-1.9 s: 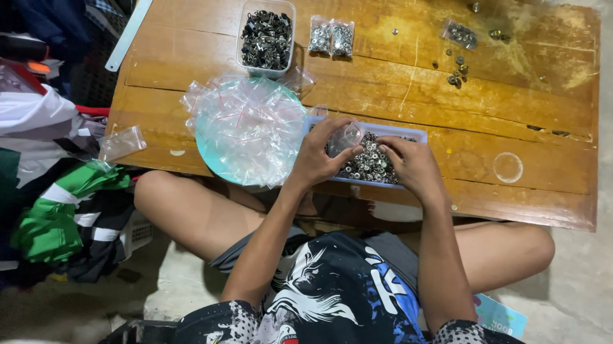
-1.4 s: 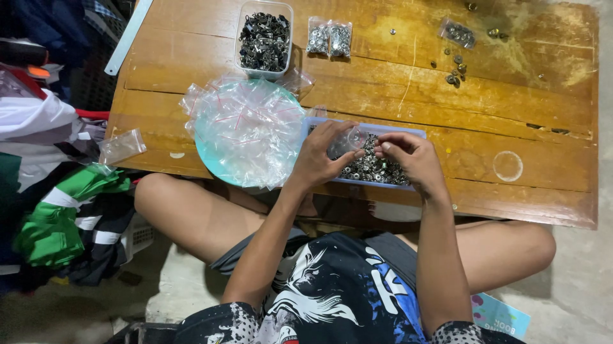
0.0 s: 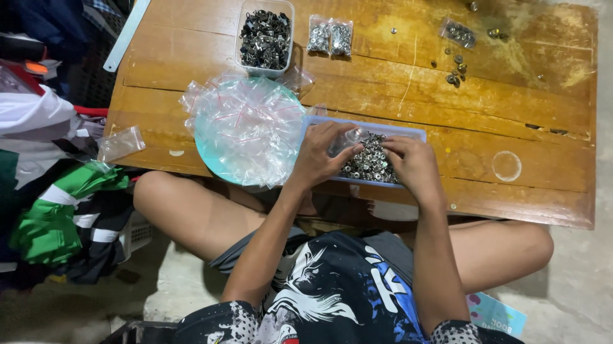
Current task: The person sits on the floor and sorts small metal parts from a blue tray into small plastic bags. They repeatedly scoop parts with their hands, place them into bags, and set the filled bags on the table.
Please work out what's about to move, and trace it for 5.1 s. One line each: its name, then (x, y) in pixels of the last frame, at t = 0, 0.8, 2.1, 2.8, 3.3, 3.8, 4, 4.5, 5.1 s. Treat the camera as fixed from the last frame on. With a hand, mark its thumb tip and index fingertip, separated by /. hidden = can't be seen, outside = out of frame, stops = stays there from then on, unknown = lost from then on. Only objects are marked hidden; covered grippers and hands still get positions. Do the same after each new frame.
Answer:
right hand: (385, 151)/(379, 145) (389, 136)/(381, 131) (383, 139)/(378, 128) (362, 153)/(360, 147) (385, 142)/(381, 135) (368, 146)/(365, 131) (375, 141)/(367, 130) (371, 145)/(365, 135) (381, 142)/(379, 134)

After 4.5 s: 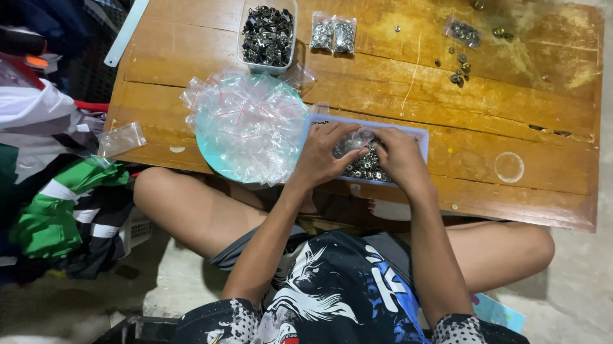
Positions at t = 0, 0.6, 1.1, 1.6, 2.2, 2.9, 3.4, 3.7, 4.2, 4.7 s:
small clear zip bag: (353, 142) (353, 143) (356, 145) (354, 145) (350, 140) (352, 140) (353, 145) (351, 145) (332, 125) (328, 126)
left hand: (365, 153)/(363, 127) (366, 155)/(364, 128) (364, 157)/(364, 133) (364, 156)/(364, 132) (364, 148)/(359, 130) (365, 148)/(360, 131) (365, 156)/(363, 131) (362, 154)/(361, 130) (345, 126)/(342, 112) (341, 126)/(339, 111)
right hand: (373, 143)/(367, 133) (383, 140)/(381, 132) (387, 141)/(378, 129) (375, 140)/(373, 123) (384, 144)/(381, 132) (376, 147)/(373, 139) (374, 138)/(364, 131) (371, 143)/(355, 129) (354, 147)/(349, 133) (360, 162)/(354, 151)

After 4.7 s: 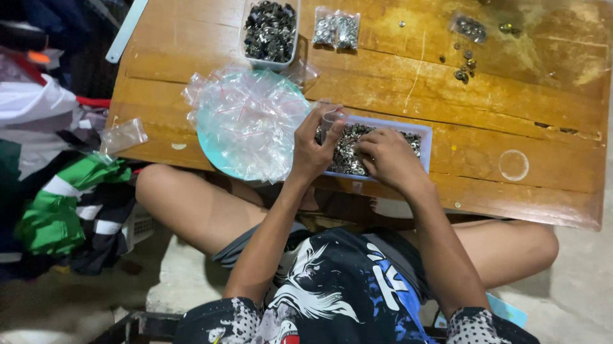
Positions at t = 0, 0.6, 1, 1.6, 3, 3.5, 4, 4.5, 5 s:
small clear zip bag: (331, 123) (337, 124) (341, 125) (342, 126) (358, 142) (352, 134) stops
left hand: (344, 124)/(342, 108) (348, 126)/(345, 111) (355, 131)/(351, 116) (356, 131)/(352, 116) (370, 153)/(368, 126) (364, 143)/(360, 127) stops
right hand: (362, 160)/(357, 149) (342, 154)/(337, 150) (381, 158)/(375, 146) (398, 152)/(390, 137) (383, 136)/(382, 129) (403, 137)/(400, 127) (369, 161)/(357, 147) (388, 154)/(374, 145) (394, 149)/(392, 134)

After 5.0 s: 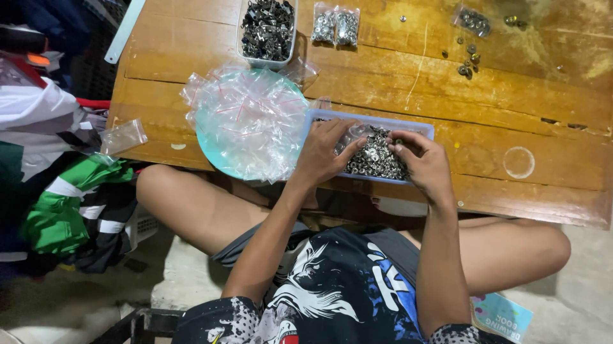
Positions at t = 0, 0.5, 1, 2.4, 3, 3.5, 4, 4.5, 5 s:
right hand: (395, 147)/(392, 132) (404, 127)/(391, 126) (369, 138)/(365, 126) (383, 145)/(375, 133) (389, 143)/(387, 131) (397, 139)/(389, 127) (370, 137)/(357, 126) (383, 126)/(381, 117) (392, 140)/(385, 130)

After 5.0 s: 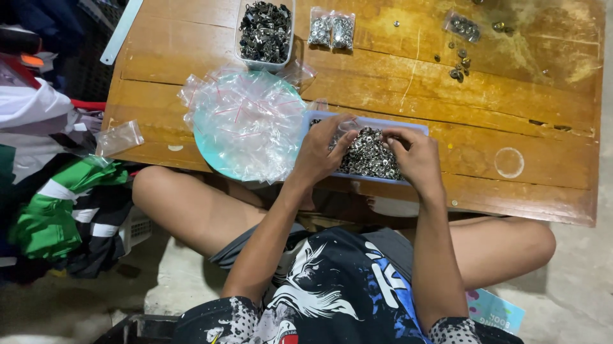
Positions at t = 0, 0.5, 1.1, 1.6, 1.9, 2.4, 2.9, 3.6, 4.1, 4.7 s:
small clear zip bag: (345, 130) (346, 128) (352, 134) (353, 142) (353, 141) (355, 139) (355, 140) (346, 133) (351, 133) (353, 138)
left hand: (357, 136)/(356, 119) (358, 137)/(352, 110) (364, 148)/(355, 118) (361, 152)/(364, 124) (362, 152)/(364, 125) (366, 151)/(362, 124) (364, 152)/(363, 125) (360, 138)/(353, 123) (367, 145)/(355, 117) (368, 151)/(359, 122)
right hand: (388, 140)/(382, 131) (374, 143)/(372, 133) (382, 142)/(379, 134) (374, 141)/(363, 130) (378, 141)/(366, 126) (386, 139)/(384, 131) (376, 135)/(371, 130) (376, 146)/(378, 132) (386, 141)/(381, 131) (381, 136)/(377, 127)

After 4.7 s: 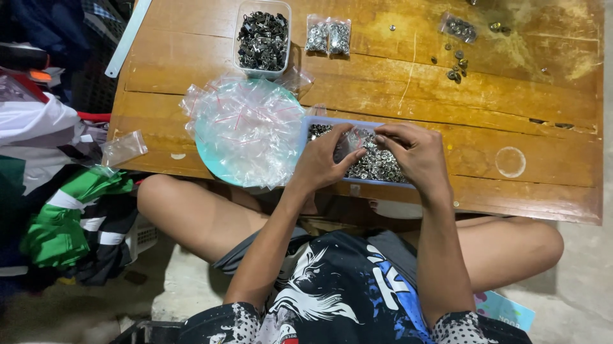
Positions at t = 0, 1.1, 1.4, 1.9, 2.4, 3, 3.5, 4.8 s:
left hand: (364, 155)/(355, 127) (359, 147)/(353, 133) (345, 151)/(343, 109) (355, 149)/(354, 121) (359, 148)/(353, 133) (358, 153)/(358, 133) (359, 150)/(358, 136) (359, 151)/(355, 124)
right hand: (376, 139)/(373, 132) (381, 153)/(381, 139) (378, 156)/(376, 142) (382, 150)/(379, 141) (386, 147)/(386, 142) (377, 139)/(373, 127) (383, 139)/(374, 130) (380, 149)/(376, 142)

